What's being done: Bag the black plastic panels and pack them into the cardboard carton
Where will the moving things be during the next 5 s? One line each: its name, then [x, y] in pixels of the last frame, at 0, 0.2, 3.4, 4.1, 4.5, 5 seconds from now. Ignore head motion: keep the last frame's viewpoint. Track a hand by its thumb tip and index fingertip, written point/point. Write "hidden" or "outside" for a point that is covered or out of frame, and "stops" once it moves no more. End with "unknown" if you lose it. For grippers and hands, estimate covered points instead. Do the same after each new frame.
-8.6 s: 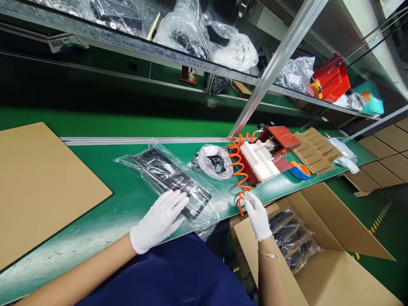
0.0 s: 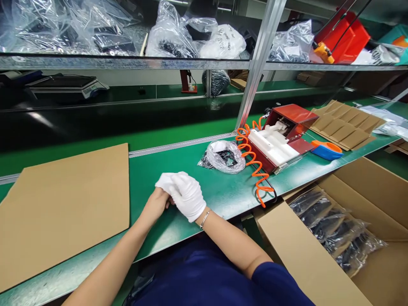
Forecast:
open cardboard carton: [338, 234] [338, 234] [338, 234] [344, 237] [346, 238] [348, 254]
right hand: [168, 187]/[165, 183] [169, 189]/[177, 187] unknown

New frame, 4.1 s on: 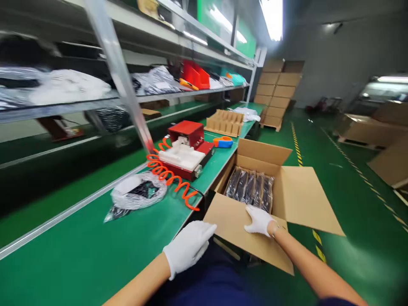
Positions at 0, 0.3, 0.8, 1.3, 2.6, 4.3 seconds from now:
black plastic panel: [233, 183] [233, 183] [233, 183] [240, 196] [240, 202] hidden
clear plastic bag: [233, 183] [233, 183] [233, 183] [240, 196] [240, 202] hidden
open cardboard carton: [255, 185] [257, 182] [260, 177] [254, 178] [260, 189] [234, 169]

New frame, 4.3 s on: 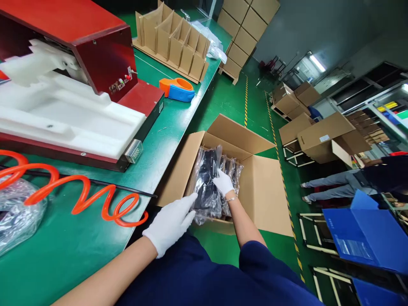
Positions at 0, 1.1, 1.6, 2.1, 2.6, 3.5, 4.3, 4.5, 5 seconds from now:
left hand: [191, 212]/[195, 198] [178, 188]/[180, 179] [177, 190]/[178, 180] [177, 186]/[180, 177] [178, 185]/[182, 180] [175, 190]/[179, 181] stops

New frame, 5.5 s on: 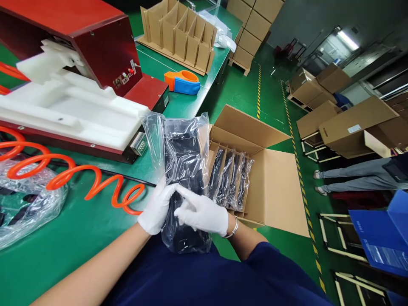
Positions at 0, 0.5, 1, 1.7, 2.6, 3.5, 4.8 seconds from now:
black plastic panel: [186, 182] [181, 181] [180, 180] [214, 172] [207, 172] [213, 153] [213, 153]
clear plastic bag: [183, 178] [179, 178] [178, 178] [214, 170] [207, 172] [213, 153] [213, 153]
bagged black plastic panel: [215, 172] [215, 172] [215, 172] [215, 172] [215, 172] [219, 179] [183, 188]
left hand: [180, 181]/[183, 173] [178, 180]/[179, 168] [176, 179]/[177, 169] [191, 186]/[186, 172] [197, 201]/[197, 187] [197, 202]/[198, 189] [188, 184]/[187, 171]
right hand: [170, 215]/[169, 185] [179, 236]/[176, 206] [201, 214]/[199, 197] [215, 179]/[222, 164] [202, 175]/[207, 172] [230, 174]/[230, 166] [169, 190]/[174, 158]

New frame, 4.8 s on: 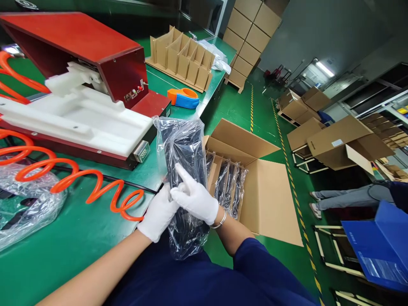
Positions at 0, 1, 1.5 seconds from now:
right hand: [168, 195]/[174, 165] [190, 196]/[188, 171] [193, 194]/[192, 185]

